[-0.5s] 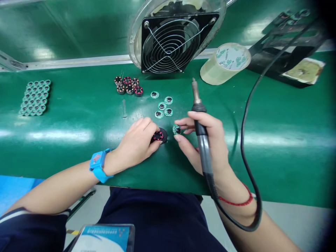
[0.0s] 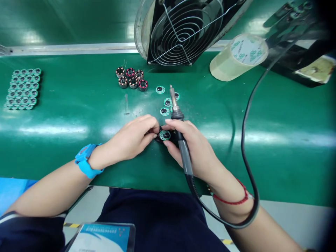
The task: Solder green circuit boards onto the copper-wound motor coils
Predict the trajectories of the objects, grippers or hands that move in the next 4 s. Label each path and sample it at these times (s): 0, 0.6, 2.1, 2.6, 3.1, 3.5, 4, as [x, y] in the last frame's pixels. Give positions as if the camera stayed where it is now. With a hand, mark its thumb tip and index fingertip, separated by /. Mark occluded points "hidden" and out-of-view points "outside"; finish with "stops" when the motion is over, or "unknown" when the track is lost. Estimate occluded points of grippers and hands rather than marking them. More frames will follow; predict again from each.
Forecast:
left hand: [151, 133]/[153, 136] [158, 134]/[160, 137] [157, 133]/[157, 137] [156, 133]/[157, 136] [156, 133]/[157, 136] [156, 134]/[156, 138] [158, 136]/[159, 140]

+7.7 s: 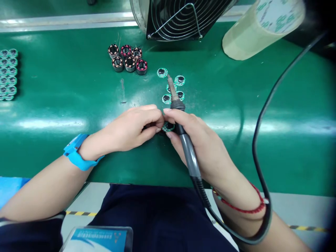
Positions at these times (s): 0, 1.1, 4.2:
soldering iron: [183, 135] [184, 136] [256, 143]
right hand: [171, 132]/[160, 113] [170, 134]/[165, 118] [225, 136]/[264, 101]

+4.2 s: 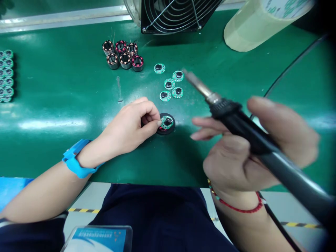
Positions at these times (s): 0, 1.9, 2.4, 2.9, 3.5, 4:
soldering iron: [257, 141] [252, 147] hidden hidden [197, 130] [216, 129]
round green circuit board: [166, 122] [166, 124] [167, 124] [166, 125] [172, 124] [185, 124]
red-wound motor coil: [162, 129] [160, 125] [159, 126] [159, 125] [160, 123] [157, 119]
left hand: [153, 123]/[155, 127] [151, 123]/[154, 128] [151, 123]/[154, 129] [151, 123]/[153, 128] [159, 131]/[166, 118] [168, 128]/[166, 122]
right hand: [224, 134]/[266, 95] [203, 138]/[207, 112] unknown

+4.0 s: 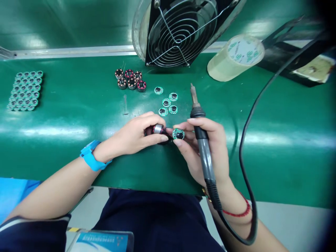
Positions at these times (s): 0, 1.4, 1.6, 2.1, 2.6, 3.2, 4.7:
soldering iron: [203, 140] [197, 145] [198, 146] [198, 148] [187, 144] [192, 145] [207, 137]
round green circuit board: [178, 134] hidden hidden [110, 90] stops
red-wound motor coil: [158, 130] hidden hidden [112, 95] stops
copper-wound motor coil: [122, 83] [122, 83] [120, 89] [171, 142] [168, 139] [175, 137] [162, 135]
left hand: [166, 138]/[164, 133] [113, 92]/[112, 78] [121, 95]/[121, 90] [161, 143]/[168, 146] [173, 144]/[159, 145] [159, 122]/[153, 131] [162, 114]/[162, 110]
right hand: [174, 141]/[187, 123] [173, 143]/[182, 121] [175, 143]/[182, 121] [170, 150]/[182, 124] [168, 144]/[170, 130] [167, 142]/[178, 125] [182, 134]/[194, 115]

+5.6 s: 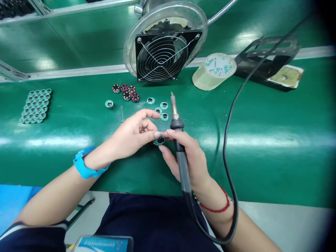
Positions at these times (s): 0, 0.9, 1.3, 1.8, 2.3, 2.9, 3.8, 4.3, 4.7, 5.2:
soldering iron: [181, 150] [180, 149] [196, 139] [168, 143] [171, 142] [172, 149] hidden hidden hidden [170, 148]
copper-wound motor coil: hidden [159, 140] [156, 141] [151, 142] [154, 144] stops
round green circuit board: [159, 140] [161, 135] [174, 133] [154, 139] stops
left hand: [159, 133]/[159, 120] [159, 136]/[155, 129] [156, 146]/[159, 140] [144, 142]/[150, 139] [152, 139]/[153, 141] [149, 138]/[150, 141] [147, 139]/[148, 143] [147, 139]/[148, 142] [147, 139]/[148, 143] [145, 143]/[147, 144]
right hand: [162, 147]/[165, 132] [161, 147]/[163, 132] [169, 141]/[185, 119] [157, 146]/[154, 128] [159, 146]/[156, 127] [160, 146]/[155, 132] unknown

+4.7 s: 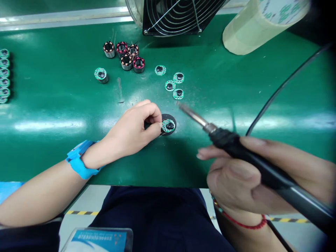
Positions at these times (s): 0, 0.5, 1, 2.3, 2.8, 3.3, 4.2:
soldering iron: hidden [189, 137] [189, 137] [266, 165] [256, 156] [247, 148] [188, 133]
left hand: [153, 124]/[155, 129] [151, 129]/[154, 131] [159, 129]/[158, 130] [155, 124]/[155, 129] [154, 122]/[155, 127] [153, 122]/[155, 127] [159, 125]/[160, 128]

